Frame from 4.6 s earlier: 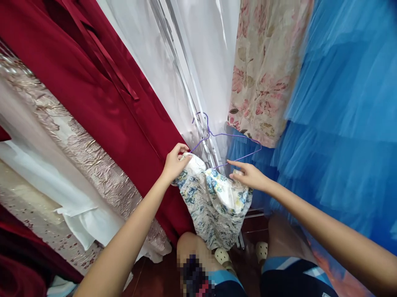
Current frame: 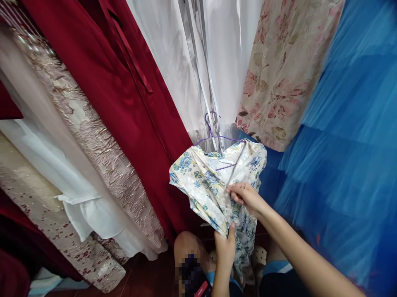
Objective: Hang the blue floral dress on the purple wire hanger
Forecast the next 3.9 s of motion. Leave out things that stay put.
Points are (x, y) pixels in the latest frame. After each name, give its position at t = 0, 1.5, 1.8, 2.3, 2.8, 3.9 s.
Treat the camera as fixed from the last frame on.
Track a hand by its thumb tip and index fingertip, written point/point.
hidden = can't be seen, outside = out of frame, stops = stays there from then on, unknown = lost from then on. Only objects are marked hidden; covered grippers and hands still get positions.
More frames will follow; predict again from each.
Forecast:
white dress with blue floral print: (220, 191) (221, 192) (230, 186) (230, 187) (227, 185) (238, 227)
left hand: (234, 223)/(228, 215) (190, 216)/(178, 210) (205, 159)/(207, 146) (213, 147)/(218, 140) (200, 134)/(201, 135) (234, 172)/(234, 175)
right hand: (226, 184)/(229, 196) (229, 146)/(227, 151) (230, 146)/(229, 152) (229, 145)/(228, 151) (226, 162)/(229, 169) (232, 202)/(227, 195)

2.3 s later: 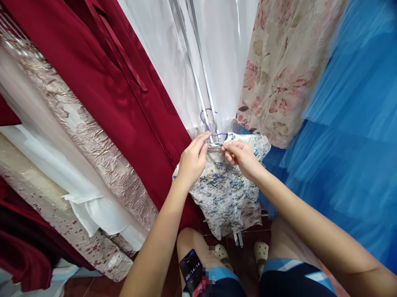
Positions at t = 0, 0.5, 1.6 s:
white dress with blue floral print: (226, 188) (224, 186) (235, 228)
left hand: (208, 147)/(214, 139) (195, 133)/(196, 135) (231, 172)/(232, 175)
right hand: (225, 144)/(224, 151) (223, 162)/(227, 169) (229, 203)/(226, 195)

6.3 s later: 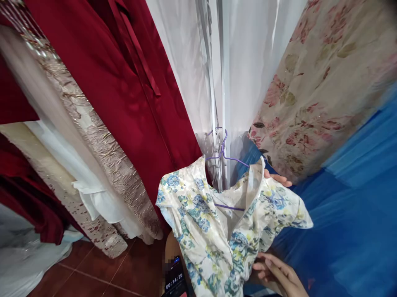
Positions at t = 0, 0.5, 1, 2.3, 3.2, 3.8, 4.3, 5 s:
white dress with blue floral print: hidden (228, 220) (221, 209) (235, 203) (225, 212) (228, 195) (249, 206) (254, 249)
right hand: (268, 257)/(257, 255) (259, 241)/(255, 226) (233, 244)/(235, 242) (235, 210)/(238, 224) (226, 184)/(230, 191) (231, 215)/(235, 225) (253, 231)/(256, 244) (280, 238)/(248, 236)

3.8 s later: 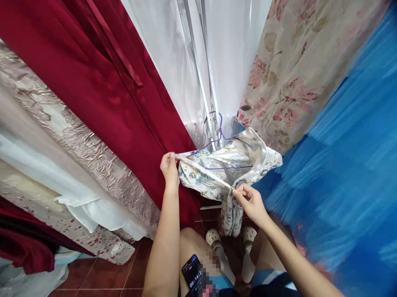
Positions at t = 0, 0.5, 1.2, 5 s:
white dress with blue floral print: (228, 175) (248, 181) (259, 214) hidden
left hand: (174, 153)/(174, 154) (220, 187)/(222, 188) (264, 207)/(267, 203) unknown
right hand: (235, 192)/(240, 199) (254, 202)/(258, 212) (278, 199)/(252, 206) (285, 213)/(267, 217)

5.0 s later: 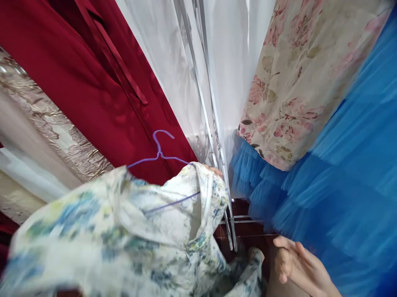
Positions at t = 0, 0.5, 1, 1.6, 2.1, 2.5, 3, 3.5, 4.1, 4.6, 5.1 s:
white dress with blue floral print: hidden hidden (217, 216) (214, 209) (215, 202) (219, 199) (217, 197) (215, 203) (216, 203) (216, 190) (215, 198)
right hand: (293, 240)/(273, 242) (273, 243)/(257, 245) (238, 238)/(236, 231) (227, 233)/(232, 241) (226, 241)/(230, 249) (230, 243)/(232, 251) (233, 230)/(234, 235) (224, 182)/(222, 183) (221, 187)/(222, 191) (220, 196)/(226, 200) (217, 183)/(219, 186)

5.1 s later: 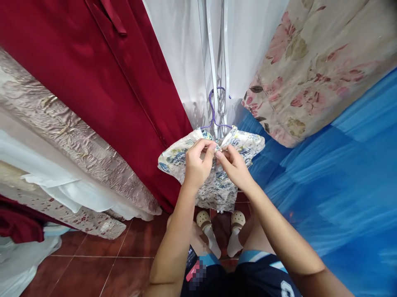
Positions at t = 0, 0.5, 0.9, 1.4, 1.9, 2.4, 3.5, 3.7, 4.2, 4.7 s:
white dress with blue floral print: (214, 169) (212, 170) (226, 165) (229, 210) (247, 233) (261, 184) (240, 187) (231, 189) (226, 170) (224, 171)
left hand: (216, 147)/(217, 149) (192, 124)/(194, 128) unknown
right hand: (218, 154)/(219, 158) (216, 163)/(223, 173) (220, 185)/(227, 196) (233, 216)/(231, 203) (251, 231)/(244, 221) (273, 152)/(272, 155) (243, 133)/(242, 135) (241, 138)/(239, 142) (247, 135)/(242, 139) unknown

